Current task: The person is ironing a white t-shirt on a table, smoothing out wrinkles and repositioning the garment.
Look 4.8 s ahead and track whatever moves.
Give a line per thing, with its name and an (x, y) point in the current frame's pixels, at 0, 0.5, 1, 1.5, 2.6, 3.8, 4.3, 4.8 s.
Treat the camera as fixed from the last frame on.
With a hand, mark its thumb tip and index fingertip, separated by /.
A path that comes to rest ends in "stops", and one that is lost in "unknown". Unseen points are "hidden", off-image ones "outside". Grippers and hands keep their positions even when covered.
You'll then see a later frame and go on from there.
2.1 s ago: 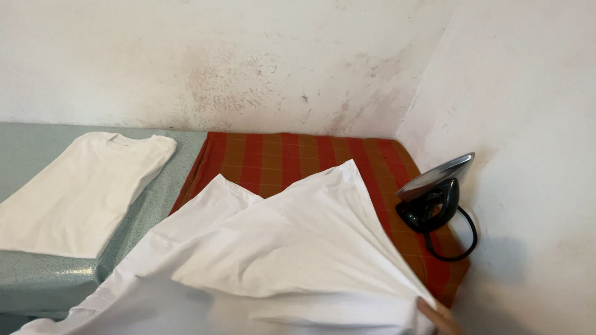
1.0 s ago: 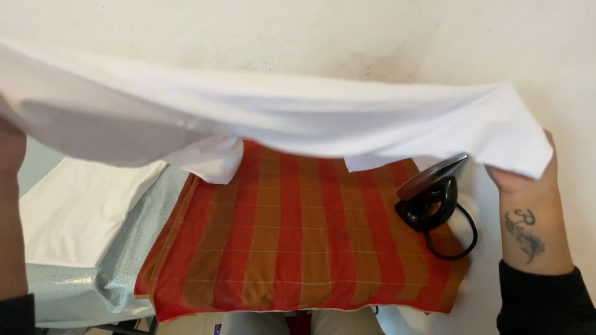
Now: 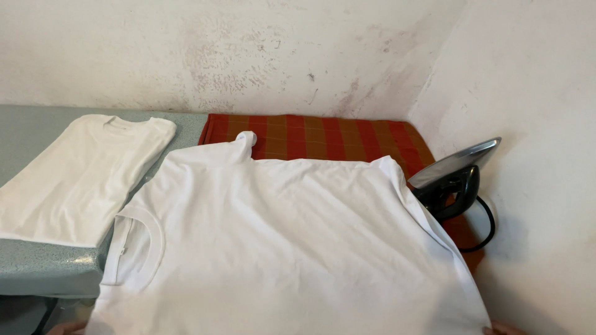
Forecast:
white t-shirt: (284, 256) (288, 234) (285, 231) (279, 229) (300, 218) (288, 243) (299, 216) (294, 224)
black and silver iron: (452, 181) (453, 178) (432, 135) (417, 113) stops
left hand: (56, 304)/(53, 299) (159, 204)/(147, 194) (175, 168)/(159, 168) (179, 167)/(165, 180) (173, 118)/(170, 129) (173, 215)/(183, 199) (181, 123)/(186, 126) (197, 133)/(186, 145)
right hand: (521, 301)/(526, 303) (453, 196)/(481, 196) (432, 140)/(433, 143) (418, 115)/(429, 120) (439, 145)/(446, 138) (425, 161)/(424, 159) (433, 145)/(429, 146) (421, 152)/(423, 153)

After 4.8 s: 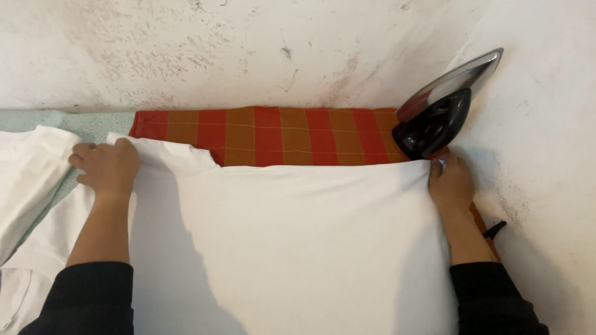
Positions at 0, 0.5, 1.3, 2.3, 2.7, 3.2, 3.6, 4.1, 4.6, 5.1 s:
white t-shirt: (270, 261) (260, 265) (266, 259) (258, 260) (232, 255) (234, 257) (234, 257) (244, 266) (248, 249) (253, 232)
black and silver iron: (441, 110) (441, 110) (441, 110) (441, 110) (441, 110) (445, 104) outside outside outside (400, 304)
left hand: (117, 146)/(108, 160) (123, 225)/(129, 227) (124, 143)/(117, 134) (235, 169)/(239, 165) (338, 207)/(331, 183) (352, 211)/(330, 180) (349, 213)/(328, 177) (403, 233)/(408, 222) (425, 183)/(419, 173) (430, 184)/(436, 167)
right hand: (438, 161)/(439, 160) (439, 164)/(440, 163) (440, 159)/(441, 162) (434, 164)/(438, 166) (450, 156)/(454, 149) (439, 119)/(440, 124) (568, 75)/(587, 69) outside outside (376, 306)/(391, 287)

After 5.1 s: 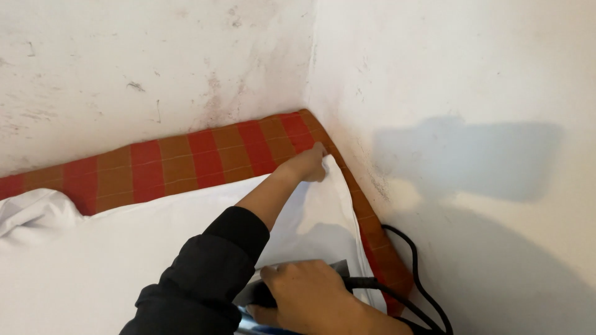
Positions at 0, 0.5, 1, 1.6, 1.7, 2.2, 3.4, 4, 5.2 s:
white t-shirt: (140, 270) (141, 316) stops
black and silver iron: (284, 298) (310, 221) (341, 213) (343, 235) (336, 245) (287, 228) (70, 264) (61, 323) outside
left hand: (318, 174)/(323, 156) (266, 167)/(262, 158) (223, 182)/(222, 177) outside outside outside outside outside outside
right hand: (252, 310)/(275, 284) (293, 204)/(323, 211) (330, 179)/(348, 200) (325, 210)/(350, 225) (310, 225)/(342, 238) (248, 222)/(289, 214) outside/(58, 254) outside/(57, 295) outside

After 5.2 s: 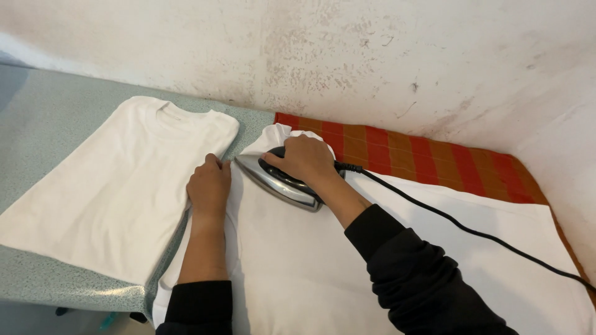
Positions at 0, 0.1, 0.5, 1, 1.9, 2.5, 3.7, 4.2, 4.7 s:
black and silver iron: (284, 177) (282, 182) (290, 185) (297, 206) (378, 239) (522, 295) (351, 236) (280, 211) (269, 199)
left hand: (225, 164)/(218, 169) (225, 164)/(216, 169) (218, 163)/(212, 171) (218, 188)/(214, 182) (295, 241)/(280, 213) (266, 248)/(247, 220) (263, 251)/(243, 224) stops
right hand: (262, 159)/(289, 158) (261, 163)/(288, 161) (271, 164)/(297, 164) (275, 190)/(302, 185) (357, 215)/(392, 225) (508, 267)/(541, 285) (327, 214)/(360, 226) (256, 191)/(289, 199) (242, 178)/(272, 190)

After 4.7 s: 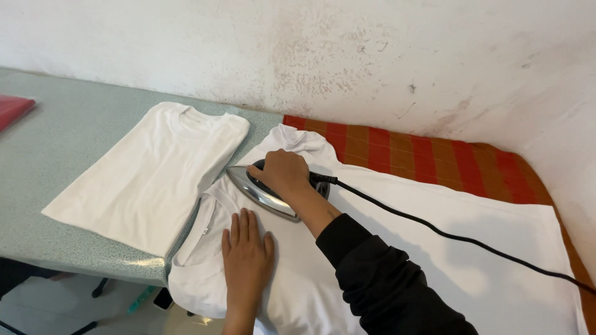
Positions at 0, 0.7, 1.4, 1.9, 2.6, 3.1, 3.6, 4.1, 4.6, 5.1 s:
black and silver iron: (272, 189) (445, 235) (533, 290) (543, 242) (550, 255) (552, 253) (545, 271) (522, 255) (502, 234) (485, 232)
left hand: (265, 236)/(249, 212) (269, 232)/(248, 210) (268, 232)/(246, 210) (267, 229)/(244, 208) (267, 231)/(244, 210) (266, 232)/(245, 210) (266, 234)/(245, 211) (266, 233)/(245, 210) (268, 232)/(246, 211) (300, 212)/(288, 188)
right hand: (248, 169)/(274, 181) (429, 200)/(459, 226) (521, 255)/(551, 278) (544, 203)/(554, 235) (563, 215)/(569, 243) (564, 214)/(569, 243) (552, 232)/(569, 251) (523, 222)/(542, 229) (501, 202)/(520, 207) (477, 203)/(495, 208)

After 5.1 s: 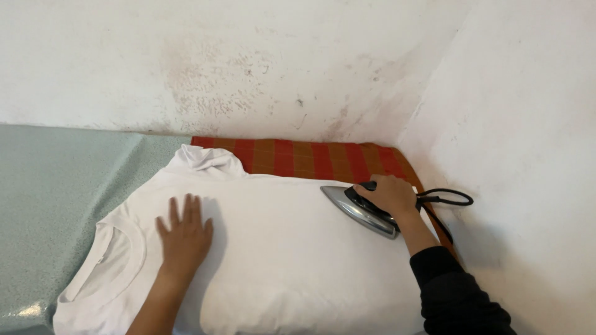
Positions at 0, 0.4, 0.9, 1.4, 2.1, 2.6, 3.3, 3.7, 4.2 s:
black and silver iron: (365, 207) (343, 200) (292, 182) (296, 178) (393, 197) (371, 238) (376, 226) (416, 225) (304, 234)
left hand: (210, 220)/(198, 199) (243, 177)/(246, 172) (242, 173)/(240, 173) (239, 171)/(238, 171) (245, 170)/(236, 168) (278, 247)/(265, 220) (167, 245)/(157, 224) (160, 251)/(149, 229) (160, 252)/(148, 231)
right hand: (353, 184)/(371, 187) (330, 182)/(349, 186) (276, 168)/(301, 173) (281, 163)/(304, 161) (379, 176)/(405, 177) (360, 228)/(385, 231) (366, 198)/(385, 212) (407, 197)/(426, 211) (290, 220)/(319, 222)

